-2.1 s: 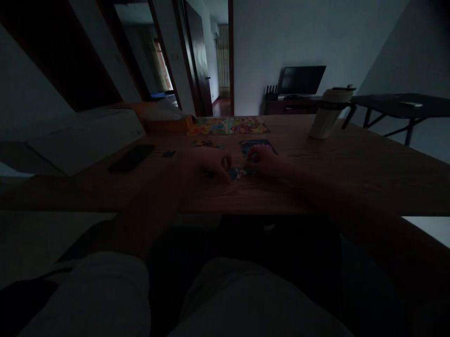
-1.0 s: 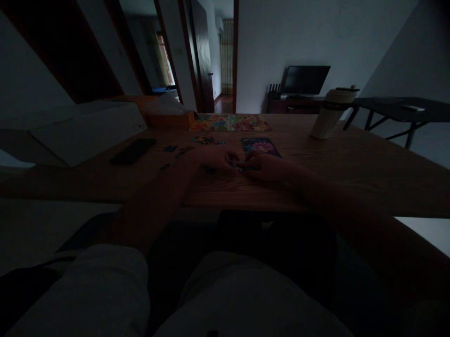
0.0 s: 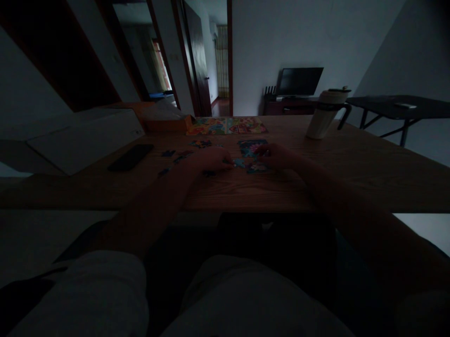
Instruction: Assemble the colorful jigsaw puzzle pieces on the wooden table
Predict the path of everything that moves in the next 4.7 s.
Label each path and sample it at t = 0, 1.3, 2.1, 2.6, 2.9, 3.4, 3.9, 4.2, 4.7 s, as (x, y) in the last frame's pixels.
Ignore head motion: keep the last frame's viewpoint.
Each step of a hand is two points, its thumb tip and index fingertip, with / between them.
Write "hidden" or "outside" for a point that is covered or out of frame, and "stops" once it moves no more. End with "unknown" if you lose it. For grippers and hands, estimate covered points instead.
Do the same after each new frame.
teal jigsaw piece cluster: (240, 163) (239, 163) (238, 162) (244, 155) (252, 153) (257, 159) stops
left hand: (234, 168)/(234, 167) (233, 168)/(234, 155) (235, 168)/(240, 148) (239, 164)/(244, 153) (246, 151)/(249, 146) (252, 161)/(254, 157) (255, 165)/(256, 162) (254, 167)/(256, 153) (251, 167)/(250, 155)
right hand: (257, 159)/(253, 156) (257, 158)/(253, 157) (256, 159)/(253, 159) (261, 161)/(258, 160) (264, 154)/(263, 155) (261, 156)/(260, 157) stops

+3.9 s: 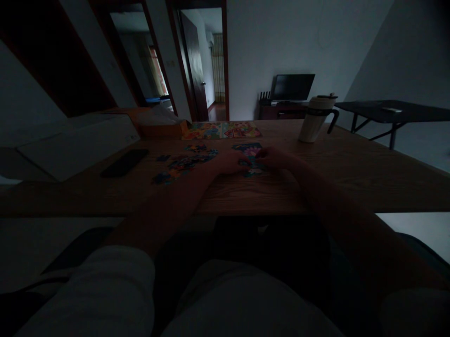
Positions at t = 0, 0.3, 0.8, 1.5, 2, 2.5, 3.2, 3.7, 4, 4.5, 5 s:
left hand: (249, 169)/(251, 166) (249, 171)/(250, 157) (245, 171)/(244, 158) (246, 169)/(245, 159) (248, 166)/(250, 165) (249, 166)/(251, 165) unknown
right hand: (255, 161)/(254, 161) (256, 161)/(255, 162) (255, 161)/(254, 161) (254, 165)/(253, 163) (255, 164)/(253, 163) (254, 164)/(252, 163) (254, 163)/(252, 163) (256, 160)/(254, 161) (261, 156)/(262, 156) (260, 158)/(261, 157) (248, 167)/(246, 166)

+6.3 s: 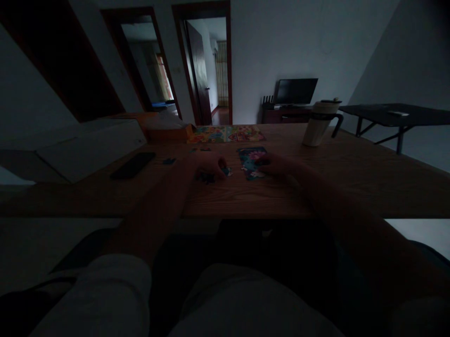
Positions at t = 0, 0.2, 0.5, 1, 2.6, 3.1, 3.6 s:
small teal and white jigsaw piece: (226, 171) (234, 169) (234, 169) (236, 167) hidden (236, 169) (236, 169)
left hand: (225, 180)/(226, 170) (232, 176)/(234, 165) (232, 174)/(236, 161) (233, 173)/(238, 163) (247, 172)/(244, 171) (206, 155)/(209, 153) (203, 164)/(204, 154)
right hand: (258, 169)/(253, 165) (258, 169)/(254, 167) (258, 169)/(253, 167) (257, 171)/(253, 169) (268, 154)/(267, 157) (272, 155)/(271, 157) (269, 158)/(270, 159)

